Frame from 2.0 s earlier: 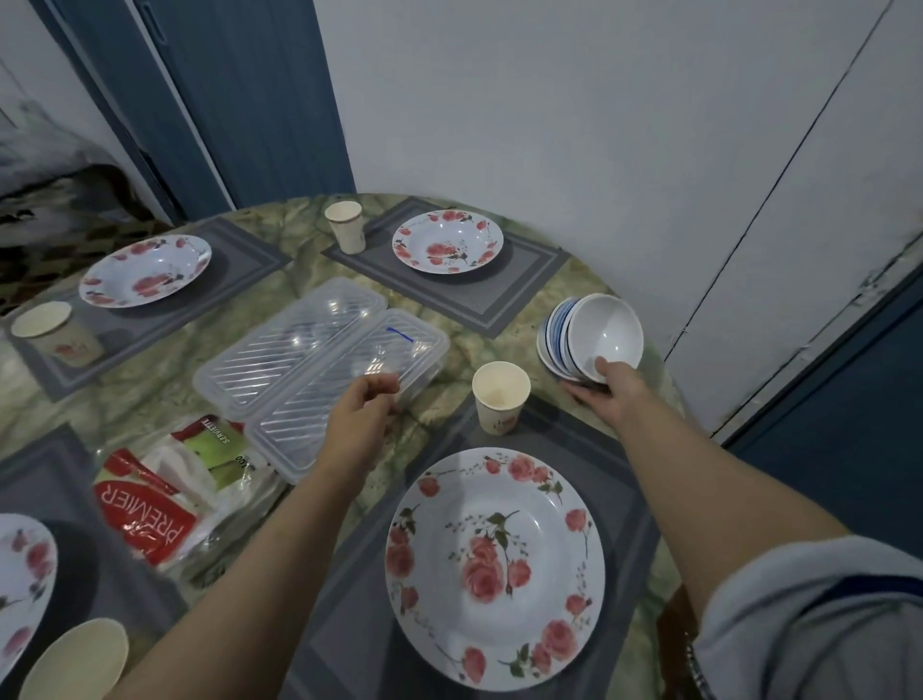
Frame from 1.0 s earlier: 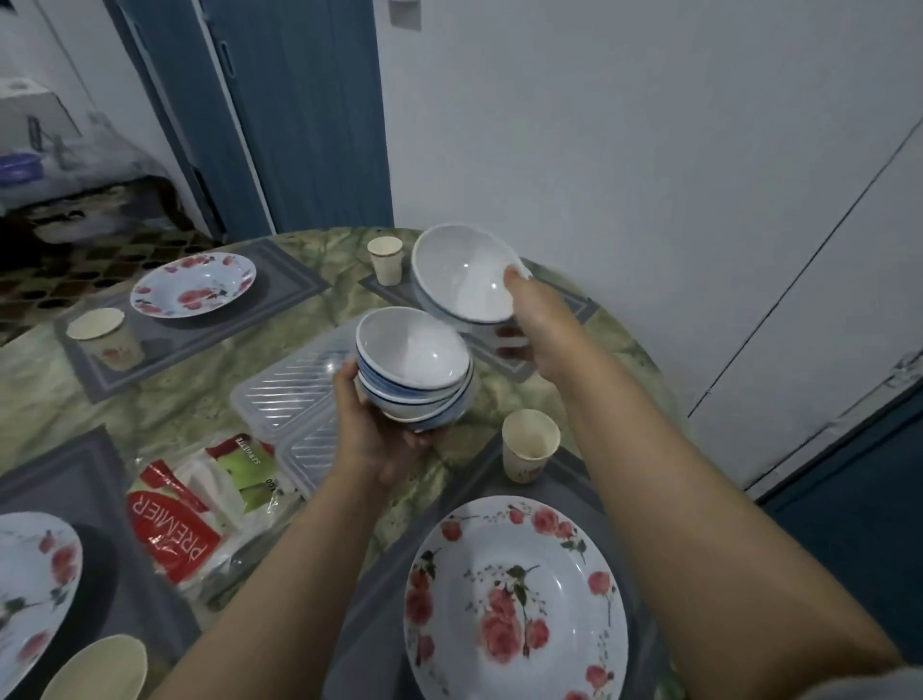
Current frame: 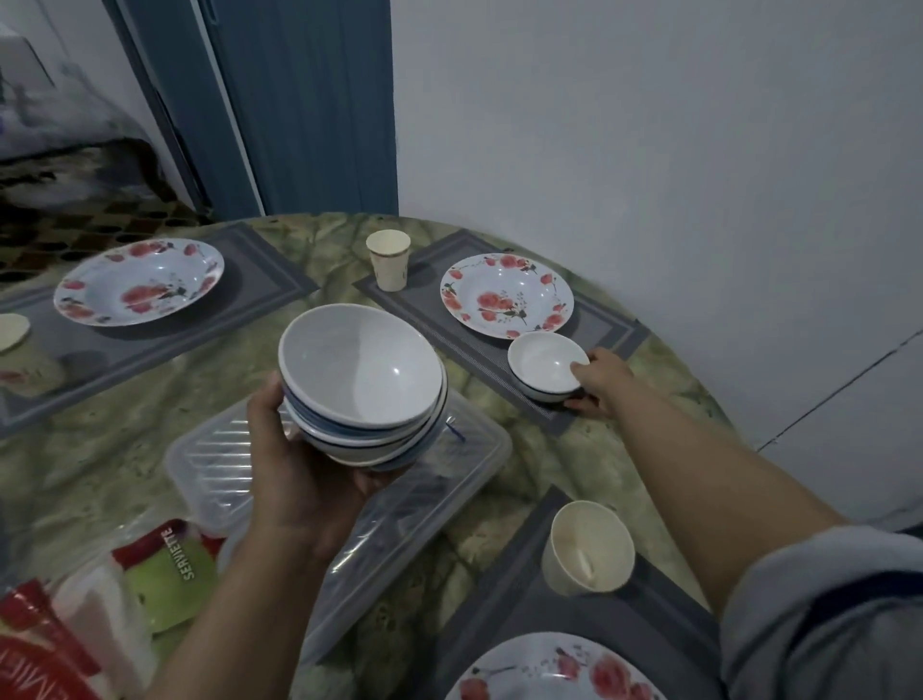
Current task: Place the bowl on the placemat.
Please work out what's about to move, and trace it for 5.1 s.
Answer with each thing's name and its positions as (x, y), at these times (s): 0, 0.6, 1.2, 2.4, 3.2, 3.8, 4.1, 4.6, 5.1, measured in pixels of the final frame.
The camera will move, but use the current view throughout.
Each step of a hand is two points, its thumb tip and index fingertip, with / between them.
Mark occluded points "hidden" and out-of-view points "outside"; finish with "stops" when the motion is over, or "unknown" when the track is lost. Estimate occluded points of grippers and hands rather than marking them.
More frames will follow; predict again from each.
small white bowl with blue outside: (361, 369) (361, 396) (247, 655) outside outside outside stops
small white bowl with blue outside: (363, 443) (363, 482) outside outside outside outside outside outside outside
small white bowl with blue outside: (375, 459) (373, 517) outside outside hidden outside outside outside outside
left hand: (289, 374)/(363, 352) (260, 413)/(364, 390) outside/(226, 675) outside unknown
right hand: (569, 366)/(576, 361) (593, 301)/(591, 292) (259, 665)/(306, 574) outside unknown

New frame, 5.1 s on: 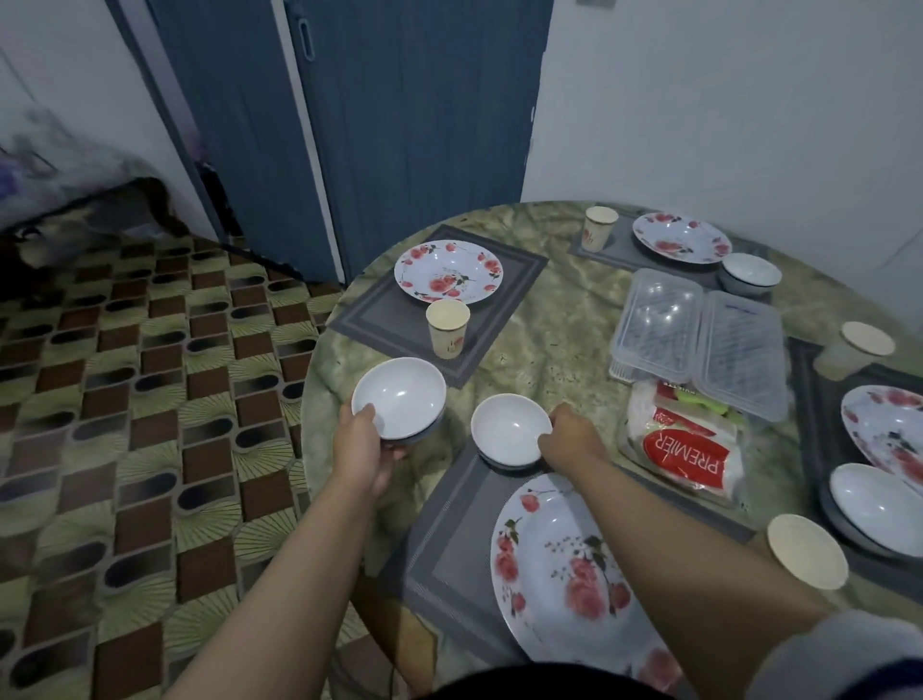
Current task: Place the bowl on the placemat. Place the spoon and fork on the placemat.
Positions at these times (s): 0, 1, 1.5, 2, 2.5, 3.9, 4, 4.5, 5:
small white bowl with blue outside: (511, 430) (514, 453) stops
small white bowl with blue outside: (399, 400) (495, 227) (530, 252) (524, 249) stops
left hand: (372, 406)/(367, 387) (429, 209)/(443, 214) (392, 242)/(400, 243) (403, 256)/(408, 258) (407, 260)/(407, 259) (609, 314)/(612, 326) (613, 328)/(607, 344) (630, 347)/(606, 359) (641, 348)/(603, 351)
right hand: (551, 438)/(554, 427) (524, 246)/(520, 240) (538, 268)/(551, 268) (536, 262)/(545, 264) (536, 253)/(541, 266) (780, 356)/(788, 362) (768, 369)/(792, 380) (725, 392)/(774, 411) (726, 392)/(760, 410)

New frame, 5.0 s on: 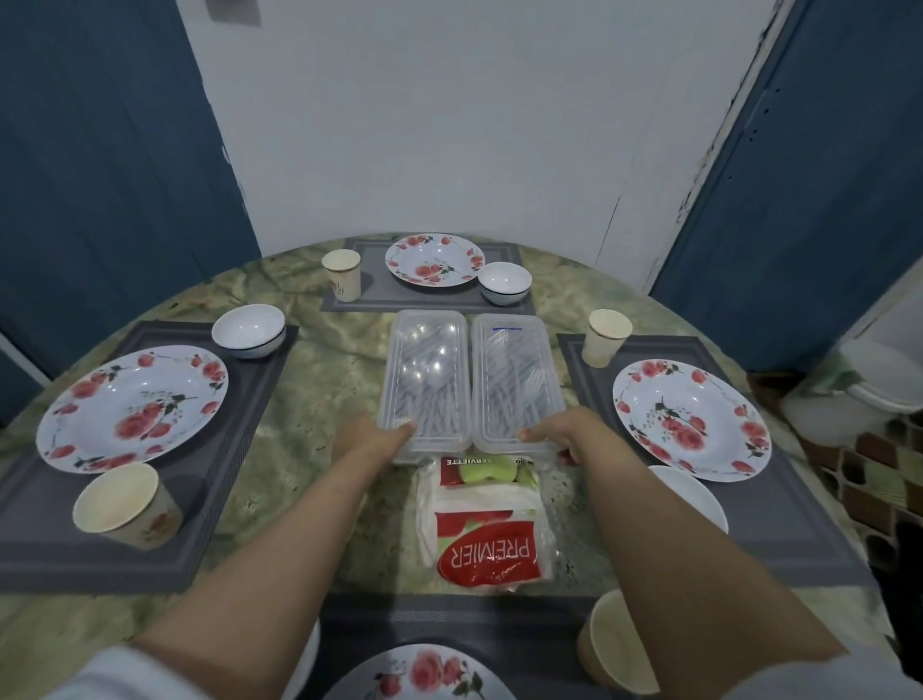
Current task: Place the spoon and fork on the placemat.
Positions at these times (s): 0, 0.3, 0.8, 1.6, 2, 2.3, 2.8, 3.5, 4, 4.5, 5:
clear plastic lid: (428, 378) (428, 378) (426, 379) (371, 321) (306, 375) (319, 409) (322, 420) stops
clear plastic lid with blue mark: (516, 381) (516, 379) (514, 365) (505, 342) (432, 330) (369, 373) (326, 413) stops
left hand: (414, 423)/(380, 436) (418, 424)/(384, 429) (393, 418)/(385, 430) (319, 378)/(328, 379) (256, 428)/(256, 426) (271, 444)/(279, 448) (267, 468)/(263, 446) (379, 389)/(384, 384) (419, 424)/(407, 416) (427, 420)/(409, 429) (409, 404)/(404, 407)
right hand: (514, 440)/(552, 437) (517, 430)/(548, 419) (531, 397)/(539, 388) (504, 386)/(526, 372) (438, 388)/(454, 369) (373, 404)/(383, 390) (340, 471)/(362, 427) (456, 377)/(461, 388) (511, 403)/(522, 408) (503, 400)/(523, 409) (510, 409)/(511, 410)

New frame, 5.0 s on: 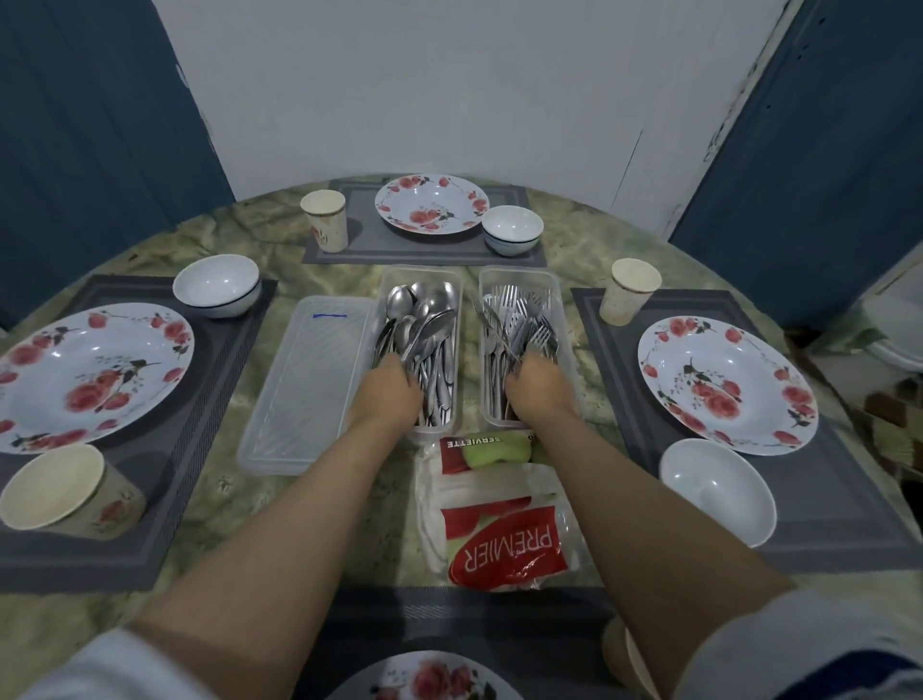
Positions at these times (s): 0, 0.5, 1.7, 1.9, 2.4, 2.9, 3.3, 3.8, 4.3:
metal spoon: (421, 346) (423, 328) (409, 330) (430, 318) hidden hidden hidden hidden hidden
metal spoon: hidden (426, 330) (412, 337) (424, 316) (364, 388) (374, 632) outside outside outside
metal spoon: (418, 346) (420, 330) (408, 337) (419, 316) (355, 381) (342, 631) outside outside outside
metal fork: (519, 346) (509, 327) (528, 317) (556, 310) (630, 372) outside hidden outside outside
metal fork: hidden (512, 327) (527, 298) (566, 289) (605, 278) (680, 503) outside outside outside
left hand: (404, 370)/(399, 373) (404, 375)/(407, 379) (441, 334)/(446, 367) (431, 339)/(445, 350) (384, 408)/(415, 436) (392, 670)/outside outside outside outside
right hand: (520, 374)/(521, 375) (517, 349)/(511, 360) (521, 334)/(526, 342) (555, 326)/(542, 339) (592, 354)/(566, 373) (661, 586)/(620, 597) outside outside outside

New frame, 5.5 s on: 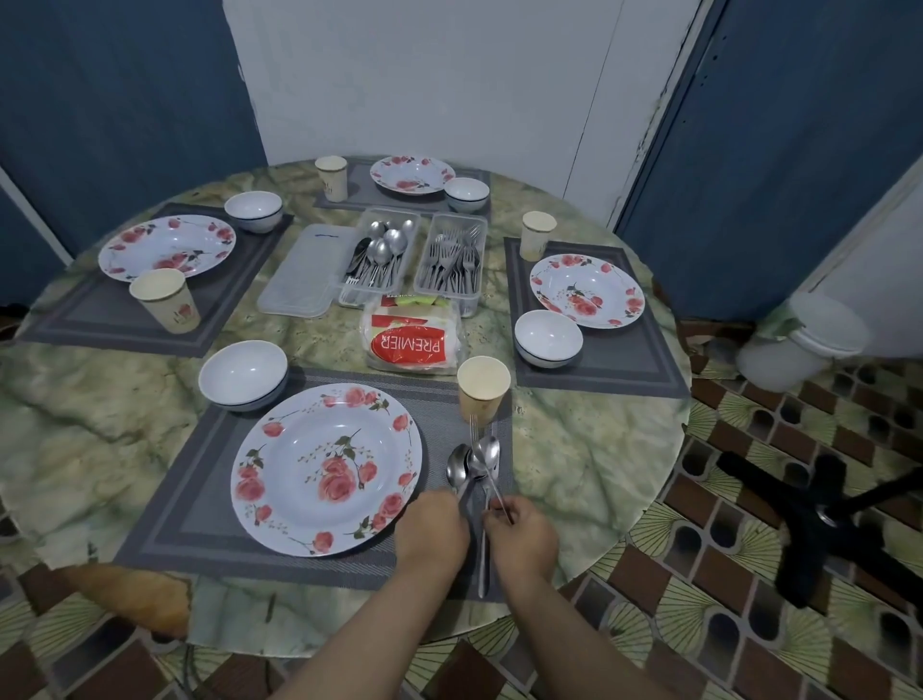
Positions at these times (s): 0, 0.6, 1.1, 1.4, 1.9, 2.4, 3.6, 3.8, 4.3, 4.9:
metal spoon: (463, 488) (459, 493) (492, 447) stops
metal spoon: (476, 469) (475, 468) (448, 463) (454, 460) (453, 462) (516, 370) (629, 260) (619, 267) (584, 225) (582, 256)
metal spoon: (473, 469) (474, 468) (446, 463) (453, 461) (452, 462) (513, 370) (617, 245) (600, 247) (585, 221) (572, 211)
metal fork: (490, 479) (502, 478) (515, 461) (497, 471) (501, 476) (558, 372) (660, 216) (649, 209) (602, 212) (589, 249)
left hand: (452, 504)/(446, 511) (469, 489)/(456, 505) (467, 517)/(441, 512) (460, 519)/(441, 510) (455, 509)/(442, 509) (501, 406)/(499, 440) (636, 264)/(635, 262) (623, 264)/(628, 263) (606, 230)/(603, 233) (584, 228)/(592, 231)
right hand: (488, 512)/(488, 510) (496, 483)/(494, 493) (490, 509)/(502, 510) (489, 511)/(492, 506) (482, 501)/(491, 509) (560, 423)/(546, 422) (675, 248)/(658, 252) (665, 236)/(656, 230) (622, 229)/(616, 233) (601, 257)/(605, 262)

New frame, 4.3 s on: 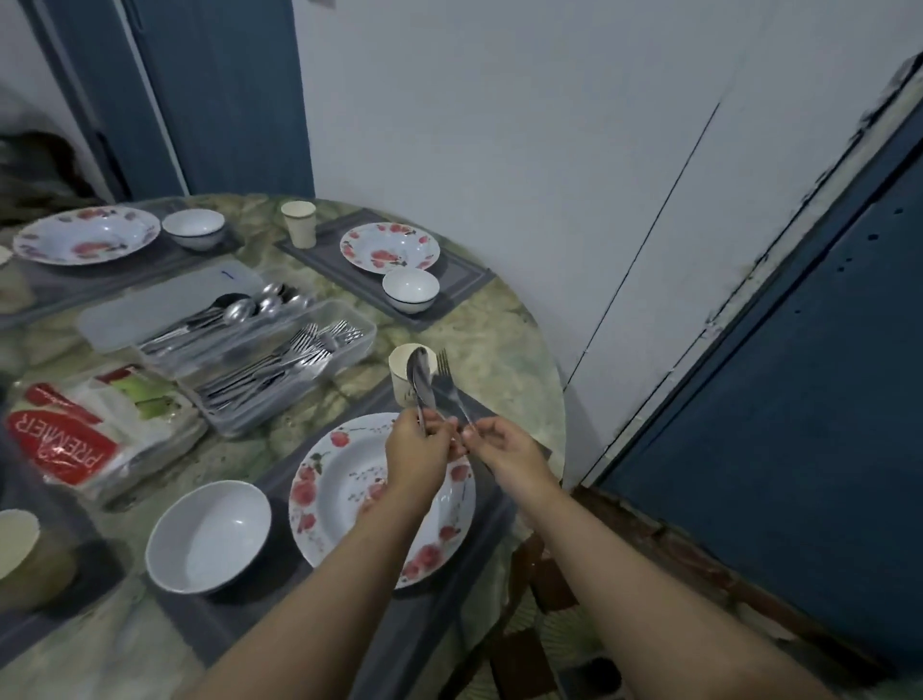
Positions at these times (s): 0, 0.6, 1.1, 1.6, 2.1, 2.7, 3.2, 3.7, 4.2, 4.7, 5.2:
metal spoon: (427, 397) (470, 432) (459, 438) stops
metal spoon: (418, 393) (346, 374) (311, 378) (299, 386) (288, 390) (273, 398) (159, 297) (185, 291) (220, 320) (225, 319) (218, 292)
metal fork: (453, 393) (484, 428) (474, 430) (471, 434) (476, 412) (472, 417) (482, 431) stops
metal fork: hidden hidden hidden hidden hidden hidden hidden hidden (311, 340) (310, 343) (304, 320)
left hand: (451, 421)/(440, 424) (355, 407)/(380, 415) (318, 415)/(345, 419) (309, 421)/(336, 426) (299, 427)/(326, 431) (280, 440)/(309, 439) (157, 335)/(174, 334) (172, 286)/(172, 296) (205, 344)/(196, 343) (205, 340)/(201, 340) (193, 307)/(194, 310)
right hand: (466, 433)/(463, 432) (494, 449)/(494, 459) (488, 449)/(487, 453) (485, 450)/(487, 448) (506, 431)/(495, 420) (507, 423)/(505, 416) (365, 348)/(357, 347) (271, 345)/(270, 338) (280, 355)/(296, 354) (287, 365)/(304, 364) (279, 353)/(297, 338)

